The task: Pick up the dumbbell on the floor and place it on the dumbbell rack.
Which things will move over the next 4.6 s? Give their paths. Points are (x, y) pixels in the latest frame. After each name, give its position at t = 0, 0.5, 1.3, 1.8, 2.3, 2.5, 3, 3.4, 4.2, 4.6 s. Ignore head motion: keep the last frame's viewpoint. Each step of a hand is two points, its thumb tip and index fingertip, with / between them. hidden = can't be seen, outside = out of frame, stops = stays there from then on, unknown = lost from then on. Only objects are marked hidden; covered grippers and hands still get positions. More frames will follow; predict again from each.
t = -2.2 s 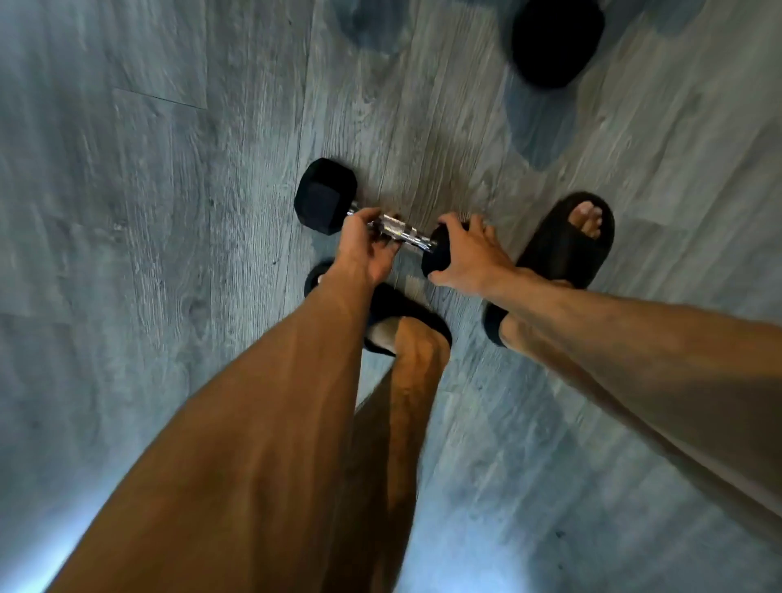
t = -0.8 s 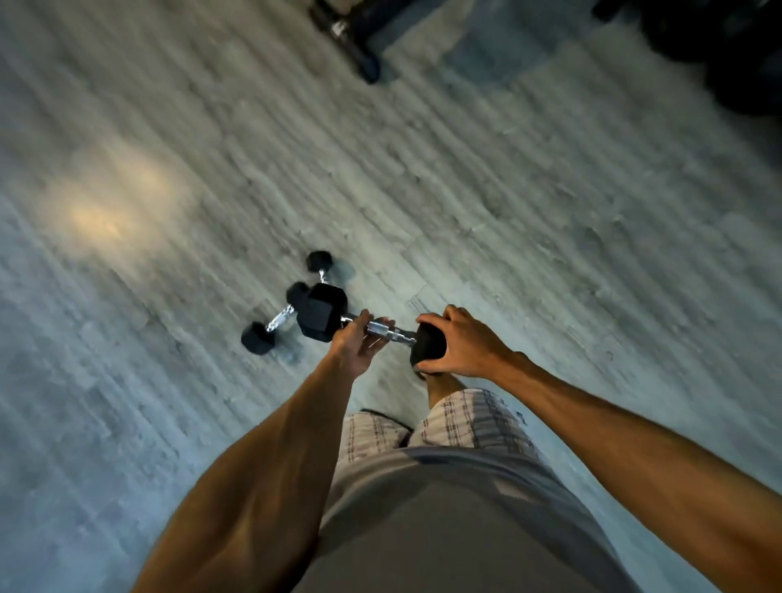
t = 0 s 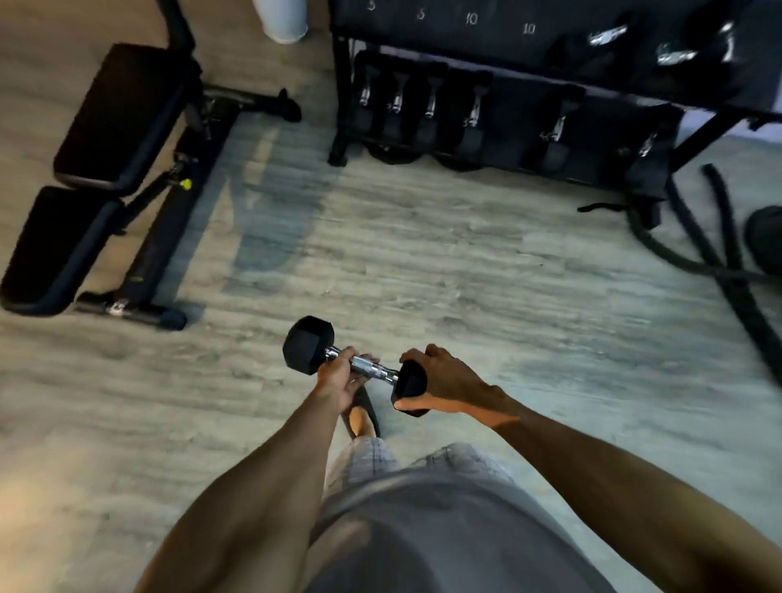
small black hex dumbbell: (360, 366) (392, 229) (466, 83) (461, 21) (465, 10) (464, 10) (464, 14) stops
left hand: (356, 351)/(364, 357) (392, 221)/(397, 222) (464, 78)/(467, 81) (458, 24)/(462, 21) (463, 11)/(467, 8) (463, 11)/(466, 7) (462, 13)/(466, 12) (463, 9)/(464, 22) (490, 44)/(483, 49) (501, 110)/(495, 109)
right hand: (397, 407)/(402, 362) (417, 254)/(429, 232) (492, 89)/(496, 82) (482, 26)/(488, 24) (484, 16)/(491, 13) (482, 19)/(490, 15) (482, 24)/(489, 19) (482, 24)/(490, 18) (504, 82)/(507, 96) (471, 155)/(471, 170)

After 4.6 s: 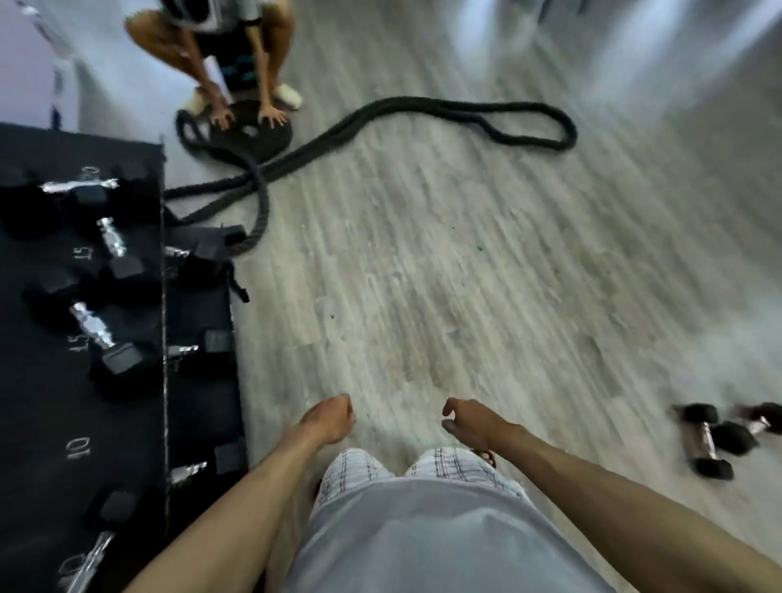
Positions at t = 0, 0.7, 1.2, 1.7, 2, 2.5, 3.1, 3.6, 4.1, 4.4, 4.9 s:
small black hex dumbbell: (706, 440) (706, 440) (706, 440) (706, 440) (706, 440) (706, 440) (711, 440) outside outside outside (744, 406)
left hand: (351, 411)/(348, 420) (631, 387)/(623, 388) (769, 389)/(752, 388) outside outside (745, 422)/(736, 416) (716, 427)/(704, 407) outside outside outside (741, 415)/(700, 434)
right hand: (445, 419)/(447, 411) (705, 478)/(690, 474) outside outside outside (753, 451)/(749, 451) (716, 447)/(714, 446) outside outside outside (766, 410)/(746, 400)

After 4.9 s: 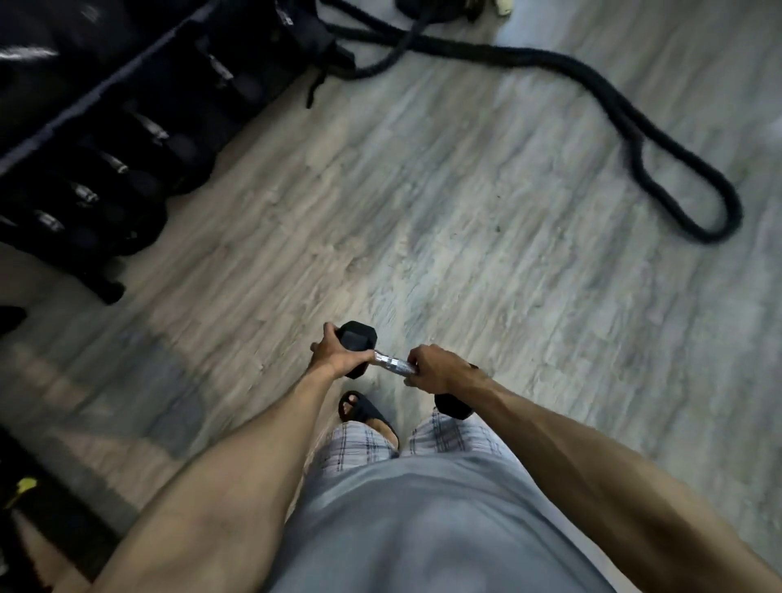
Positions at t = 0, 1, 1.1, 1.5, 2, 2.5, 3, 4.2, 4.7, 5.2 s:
small black hex dumbbell: (401, 367) (289, 190) (273, 177) (195, 115) (123, 47) (80, 2) (79, 8) (83, 16) (83, 16) hidden
left hand: (377, 350)/(342, 334) (257, 176)/(227, 199) (242, 168)/(214, 188) (157, 99)/(136, 124) (82, 20)/(61, 47) outside outside outside (144, 46)/(144, 49) (189, 101)/(194, 102)
right hand: (405, 380)/(412, 370) (296, 186)/(299, 184) (280, 175)/(285, 173) (197, 110)/(203, 111) (124, 40)/(128, 37) outside (86, 5)/(87, 6) outside/(154, 1) (186, 73)/(194, 85) (192, 160)/(196, 168)

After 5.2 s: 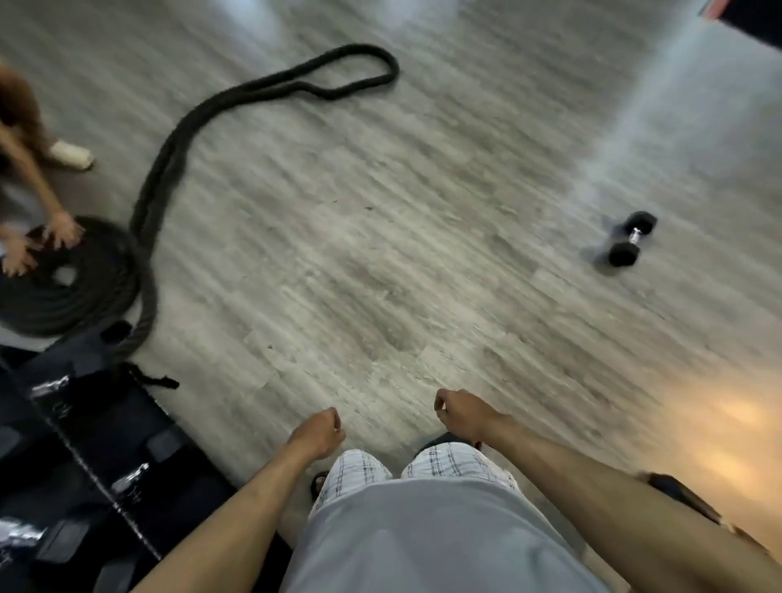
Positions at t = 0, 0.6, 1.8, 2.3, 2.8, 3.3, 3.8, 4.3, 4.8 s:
large black hex dumbbell: (633, 238) (633, 238) (633, 238) (633, 238) (633, 238) (633, 238) (620, 257) (643, 224) (682, 148)
left hand: (348, 428)/(341, 426) (514, 332)/(508, 331) (682, 179)/(676, 181) (731, 157)/(723, 162) (718, 161)/(712, 165) (656, 225)/(639, 227) (643, 251)/(615, 248) (667, 215)/(638, 207) (732, 128)/(689, 126)
right hand: (449, 407)/(447, 410) (603, 380)/(593, 380) (754, 218)/(748, 223) (768, 180)/(759, 187) (728, 171)/(729, 170) (655, 225)/(657, 224) (626, 232)/(629, 231) (652, 200)/(658, 198) (695, 123)/(706, 118)

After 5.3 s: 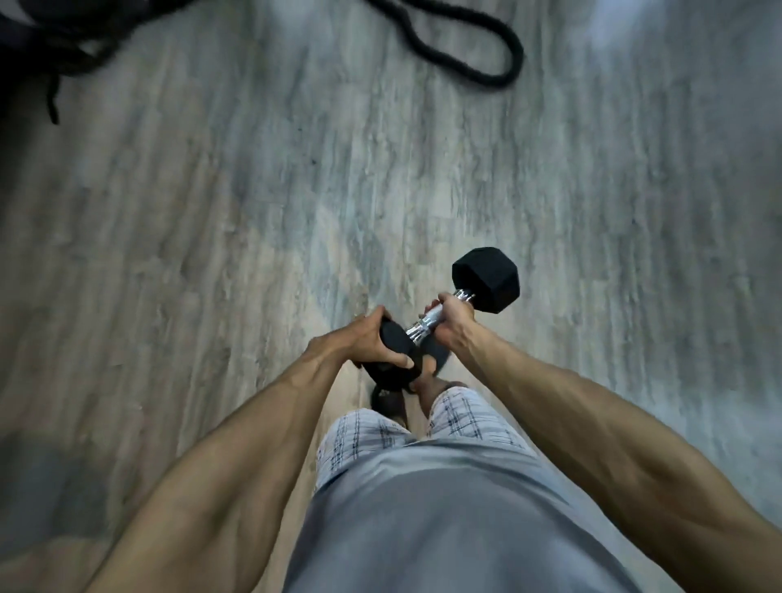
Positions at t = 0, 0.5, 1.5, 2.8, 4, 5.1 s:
large black hex dumbbell: (437, 314) (344, 206) (149, 37) outside outside outside
left hand: (413, 366)/(391, 322) (326, 224)/(300, 211) (110, 23)/(101, 45) outside outside outside
right hand: (435, 299)/(439, 299) (339, 193)/(339, 184) (138, 27)/(129, 13) outside outside outside

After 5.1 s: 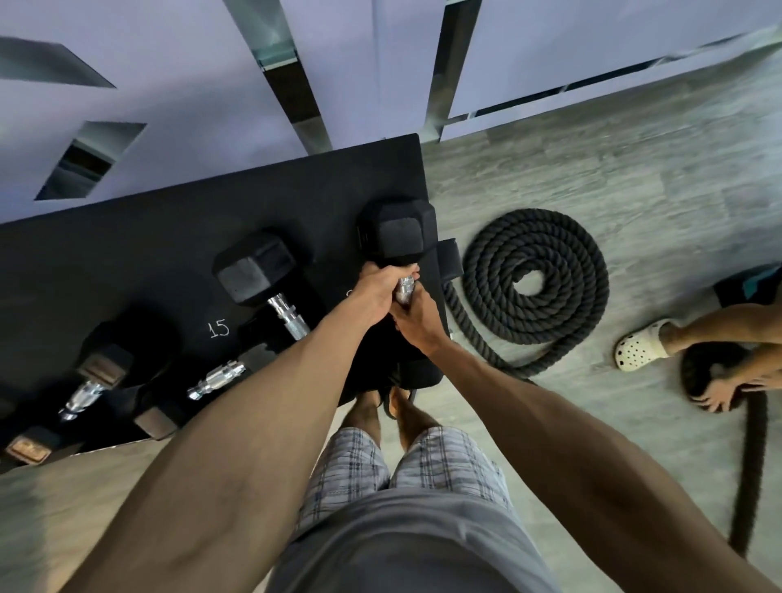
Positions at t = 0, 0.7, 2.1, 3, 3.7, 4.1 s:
large black hex dumbbell: (288, 315) (288, 315) (294, 319) (322, 321) (330, 319) (329, 315)
medium black hex dumbbell: (216, 379) (216, 379) (216, 379) (212, 376) (168, 362) (160, 363)
left hand: (417, 270)/(412, 267) (421, 273)/(416, 271) (258, 321)/(233, 316) (259, 370)/(253, 343) (178, 320)/(171, 331) (178, 337)/(145, 335)
right hand: (388, 300)/(398, 288) (394, 305)/(403, 299) (284, 330)/(295, 324) (295, 295)/(308, 291) (305, 289)/(316, 292) (307, 317)/(328, 311)

